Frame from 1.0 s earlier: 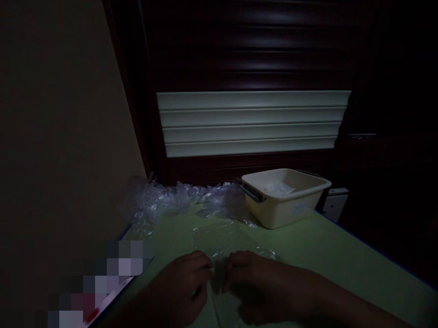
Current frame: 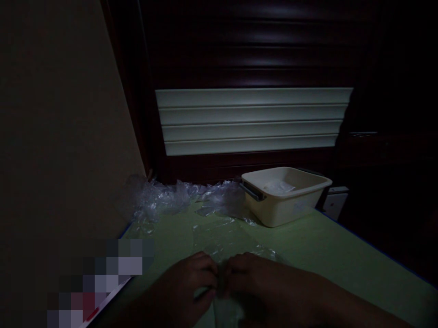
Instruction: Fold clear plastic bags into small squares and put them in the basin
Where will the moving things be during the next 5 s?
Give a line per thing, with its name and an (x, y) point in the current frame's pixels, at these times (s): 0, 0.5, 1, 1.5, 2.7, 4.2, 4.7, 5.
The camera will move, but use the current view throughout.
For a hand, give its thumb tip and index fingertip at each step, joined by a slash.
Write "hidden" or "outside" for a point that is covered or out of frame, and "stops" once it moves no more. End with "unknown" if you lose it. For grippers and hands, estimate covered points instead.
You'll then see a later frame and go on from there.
clear plastic bag: (223, 273) (222, 266) (224, 263) (225, 264) (231, 268) stops
left hand: (209, 293)/(220, 300) (209, 299)/(216, 291) (213, 279)/(218, 291) (214, 281)/(215, 292) (210, 279)/(209, 292) (218, 282)/(222, 287) (215, 283)/(225, 283) (207, 279)/(222, 285)
right hand: outside/(219, 301) (231, 288)/(225, 294) (237, 285)/(238, 295) (228, 264)/(232, 272) (229, 254)/(231, 250) (247, 291)/(235, 281) (242, 264)/(237, 270) (243, 250)/(235, 252)

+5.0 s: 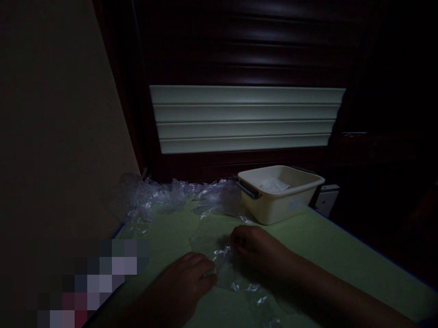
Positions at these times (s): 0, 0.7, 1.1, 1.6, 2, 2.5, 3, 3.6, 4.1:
left hand: (203, 278)/(219, 283) (200, 278)/(223, 276) (217, 282)/(222, 285) (218, 284)/(230, 286) (222, 284)/(227, 291) (223, 281)/(225, 294) (225, 289)/(229, 296) (226, 295)/(228, 306) (231, 288)/(235, 286)
right hand: (239, 248)/(231, 250) (237, 247)/(230, 244) (233, 251)/(231, 259) (235, 253)/(232, 258) (249, 287)/(237, 283) (258, 322)/(250, 324) (243, 278)/(244, 286) (243, 270)/(232, 261) (248, 288)/(245, 286)

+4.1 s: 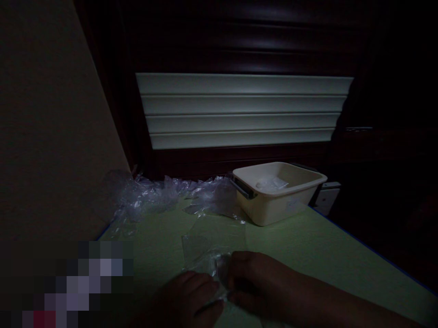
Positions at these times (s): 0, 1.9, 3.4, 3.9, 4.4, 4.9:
right hand: (237, 299)/(234, 298) (267, 312)/(247, 294) (233, 285)/(229, 276) (245, 275)/(240, 284) (243, 265)/(238, 273) unknown

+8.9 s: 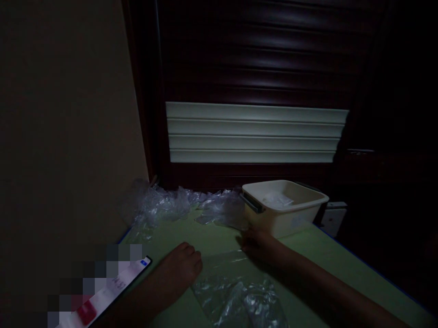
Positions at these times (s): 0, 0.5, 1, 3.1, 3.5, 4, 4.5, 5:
clear plastic bag: (237, 292) (237, 285) (236, 285) (242, 294) (242, 291) (236, 284) (233, 277) (233, 278)
left hand: (192, 265)/(195, 269) (201, 252)/(203, 249) (201, 257)/(204, 263) (208, 275)/(209, 285) (208, 274)/(210, 281) (204, 262)/(205, 251) (201, 258)/(201, 264) (199, 261)/(202, 266)
right hand: (244, 248)/(244, 250) (249, 240)/(250, 245) (247, 252)/(242, 244) (261, 272)/(252, 277) (253, 255)/(252, 258) (248, 251)/(250, 253) (246, 255)/(245, 246) (252, 254)/(249, 254)

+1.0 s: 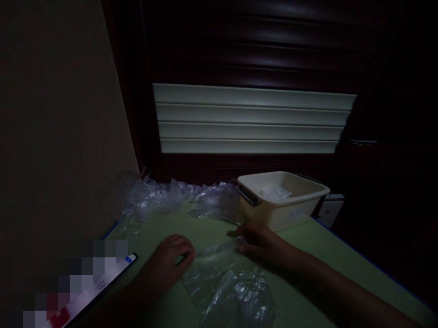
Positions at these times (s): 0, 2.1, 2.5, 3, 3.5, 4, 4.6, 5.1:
clear plastic bag: (227, 283) (233, 294) (233, 290) (228, 282) (225, 275) (225, 276) (217, 280) (211, 280)
left hand: (192, 254)/(194, 260) (197, 275)/(198, 284) (197, 273)/(200, 280) (195, 260)/(196, 247) (191, 255)/(191, 261) (190, 259)/(192, 264) (191, 262)/(195, 272) (181, 286)/(202, 285)
right hand: (240, 248)/(236, 240) (254, 270)/(245, 275) (246, 251)/(246, 254) (242, 247)/(244, 249) (240, 251)/(238, 242) (246, 250)/(243, 251) (236, 276)/(217, 261) outside/(208, 288)

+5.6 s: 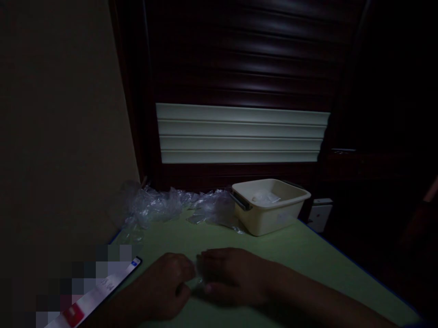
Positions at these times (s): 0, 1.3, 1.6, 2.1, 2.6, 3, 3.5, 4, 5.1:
clear plastic bag: (198, 275) (216, 268) (216, 270) (217, 267) (217, 270) (212, 273) stops
left hand: (182, 288)/(194, 288) (194, 266)/(196, 262) (191, 264)/(192, 270) (189, 270)/(199, 269) (194, 271)/(205, 277) (193, 275)/(201, 283) (196, 273)/(197, 284) (197, 276)/(195, 284) (197, 283)/(203, 278)
right hand: (207, 295)/(203, 282) (232, 253)/(237, 254) (234, 265)/(229, 249) (238, 260)/(232, 259) (240, 273)/(220, 255) (225, 292)/(227, 294) (231, 281)/(230, 288) (234, 268)/(231, 271) (233, 272)/(220, 257)

